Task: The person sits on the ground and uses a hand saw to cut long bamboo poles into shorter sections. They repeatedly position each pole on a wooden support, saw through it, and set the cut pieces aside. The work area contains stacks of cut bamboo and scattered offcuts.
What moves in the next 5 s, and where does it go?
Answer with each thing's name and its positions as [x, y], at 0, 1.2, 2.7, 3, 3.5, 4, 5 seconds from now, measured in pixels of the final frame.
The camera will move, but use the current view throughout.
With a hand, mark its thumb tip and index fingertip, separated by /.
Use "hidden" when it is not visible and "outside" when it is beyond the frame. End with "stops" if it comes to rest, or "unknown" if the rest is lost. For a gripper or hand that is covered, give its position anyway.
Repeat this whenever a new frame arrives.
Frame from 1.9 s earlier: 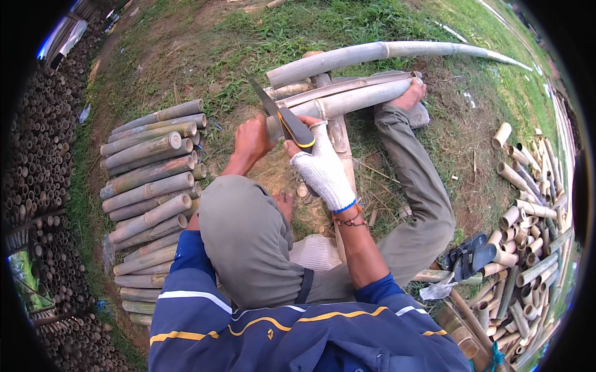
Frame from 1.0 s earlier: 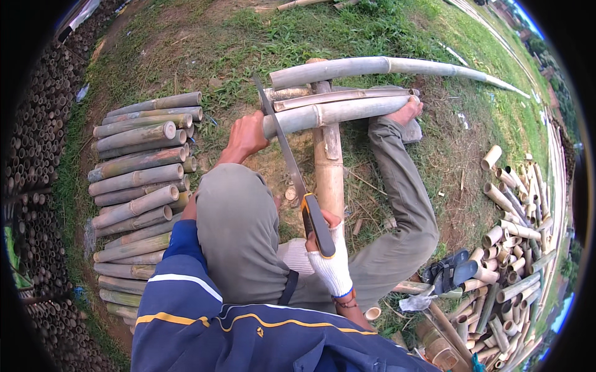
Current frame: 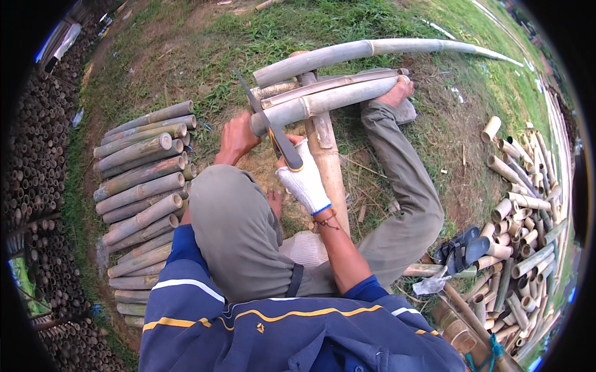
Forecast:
hand saw with yellow and black handle: [269, 126] [274, 148] [275, 155] [281, 165] [295, 194] [285, 173] [261, 107]
right hand: [280, 163]/[284, 138] [289, 197]/[295, 168] [292, 205]/[297, 179] [300, 226]/[306, 201] [323, 261]/[327, 235] [313, 236]/[315, 209] [269, 150]/[277, 128]

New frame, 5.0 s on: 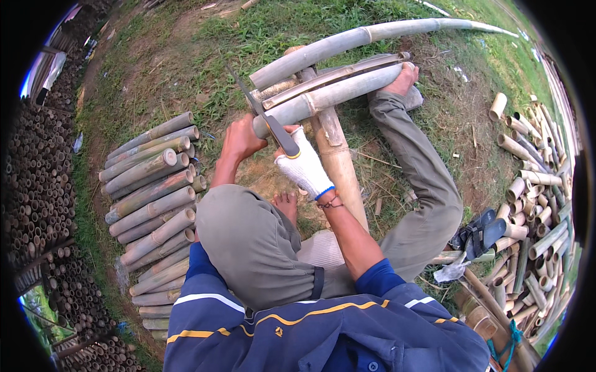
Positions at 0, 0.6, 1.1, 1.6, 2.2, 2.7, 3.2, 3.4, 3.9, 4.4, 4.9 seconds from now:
hand saw with yellow and black handle: [262, 112] [263, 110] [285, 162] [299, 186] [283, 156] [272, 154] [276, 149] [271, 147] stops
short bamboo ring offcut: [261, 126] [263, 127] [258, 131] [254, 134] [253, 133] [235, 136] [262, 162] [283, 180] [536, 182] hidden hidden
left hand: [263, 144]/[252, 127] [266, 142]/[257, 124] [261, 147]/[250, 129] [258, 149]/[247, 130] [262, 146]/[250, 128] [255, 146]/[235, 125] [273, 175]/[267, 156] [284, 196]/[286, 174] [251, 130]/[244, 125] [282, 130]/[277, 102] [281, 141]/[281, 111]
right hand: [277, 156]/[282, 131] [279, 153]/[284, 129] [309, 215]/[310, 187] [325, 248]/[328, 221] [295, 212]/[302, 184] [288, 208]/[284, 187] [286, 193]/[289, 175] [281, 184]/[291, 170] [540, 199]/[537, 181] [441, 212]/[452, 210] [453, 212]/[456, 207]

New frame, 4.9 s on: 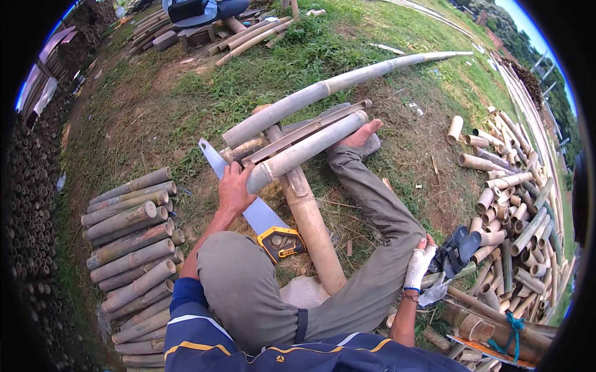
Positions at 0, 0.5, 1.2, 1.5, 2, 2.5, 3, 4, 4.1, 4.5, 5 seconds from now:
gray-green bamboo section: [305, 149] [266, 208] [151, 301] [129, 346] outside [139, 363] stops
split bamboo measuring strip: [305, 130] [305, 130] [305, 130] [305, 130] [305, 130] [305, 130] [305, 130] [313, 150] [319, 159] [339, 96] [197, 227]
long gray bamboo pole: [349, 78] [349, 78] [349, 78] [349, 78] [349, 78] [349, 78] [349, 81] [351, 95] [352, 97] [314, 133] [266, 166]
left hand: [252, 195]/[251, 167] [243, 274]/[228, 248] [220, 338]/[211, 332] [176, 336]/[176, 336] [197, 362]/outside [205, 230]/[196, 215] [268, 155]/[245, 122] [266, 173]/[249, 154] [260, 177]/[248, 159] [213, 231]/[202, 212] [174, 265]/[162, 260]
right hand: [423, 239]/[427, 235] [435, 230]/[438, 226] [406, 199]/[410, 194] [417, 205]/[421, 201] [416, 210]/[420, 205] [429, 236]/[430, 231] [427, 244]/[432, 238] [308, 150]/[307, 146] [317, 159]/[315, 147] [348, 187]/[346, 168] [278, 195]/[261, 186]

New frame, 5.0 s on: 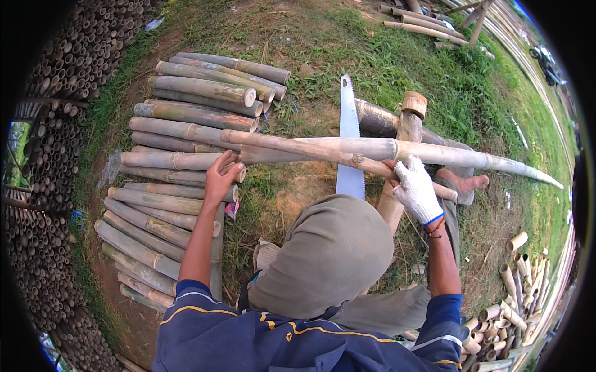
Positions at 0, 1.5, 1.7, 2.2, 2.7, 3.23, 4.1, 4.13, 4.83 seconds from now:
hand saw with yellow and black handle: [350, 172] [350, 172] [350, 172] [350, 172] [348, 170] [338, 194] [458, 250] [456, 242] [390, 173]
split bamboo measuring strip: [298, 148] [340, 145] [301, 139] [289, 139] [279, 141] [275, 144] [266, 147] [268, 147] [289, 142]
long gray bamboo pole: [410, 152] [462, 160] [450, 157] [446, 157] [435, 155] [433, 157] [427, 158] [428, 157] [440, 157]
left hand: [239, 163]/[227, 150] [310, 164]/[325, 137] [265, 163]/[280, 135] [314, 165]/[329, 125] [357, 150]/[347, 133] [356, 139]/[356, 131] [366, 150]/[361, 138] [366, 149]/[361, 137] [362, 165]/[362, 133]
right hand: [394, 181]/[388, 163] [376, 166]/[376, 142] [339, 157]/[336, 138] [343, 149]/[348, 142] [334, 233]/[343, 221] [329, 258]/[329, 244] [454, 330]/[458, 312] [452, 329]/[456, 311] [384, 241]/[399, 221]

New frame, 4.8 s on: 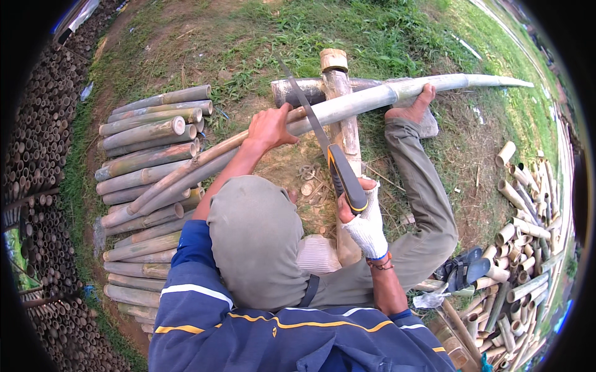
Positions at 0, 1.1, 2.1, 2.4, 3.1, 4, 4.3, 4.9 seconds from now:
hand saw with yellow and black handle: [321, 138] [313, 111] [307, 156] [304, 153] [297, 119] [315, 183] [304, 154] [309, 172]
split bamboo measuring strip: [214, 153] [205, 148] [198, 148] stops
long gray bamboo pole: [368, 100] [373, 97] [358, 99] [360, 99] [371, 100] [358, 100] stops
left hand: [297, 141]/[286, 111] [288, 123]/[277, 99] [274, 148]/[270, 125] [272, 149]/[268, 126] [276, 148]/[270, 124] [272, 147]/[267, 123] [276, 148]/[272, 122] [273, 147]/[266, 124]
right hand: [339, 207]/[347, 182] [328, 162]/[334, 135] [331, 223]/[337, 191] [325, 216]/[331, 187] [312, 183]/[319, 152] [338, 252]/[345, 223] [330, 223]/[337, 194] [337, 237]/[343, 208]

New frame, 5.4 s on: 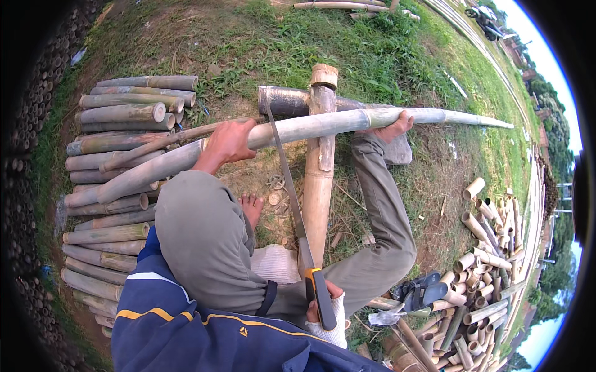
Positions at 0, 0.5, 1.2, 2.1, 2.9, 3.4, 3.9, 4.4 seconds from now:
hand saw with yellow and black handle: [297, 219] [287, 176] [295, 208] [283, 158] [279, 117] [285, 158] [298, 224] [291, 204]
right hand: [307, 290]/[319, 269] [297, 244]/[307, 218] [304, 271]/[314, 246] [296, 219]/[306, 194] [284, 168]/[292, 147] [293, 217]/[302, 192] [308, 287]/[319, 261] [301, 264]/[311, 236]

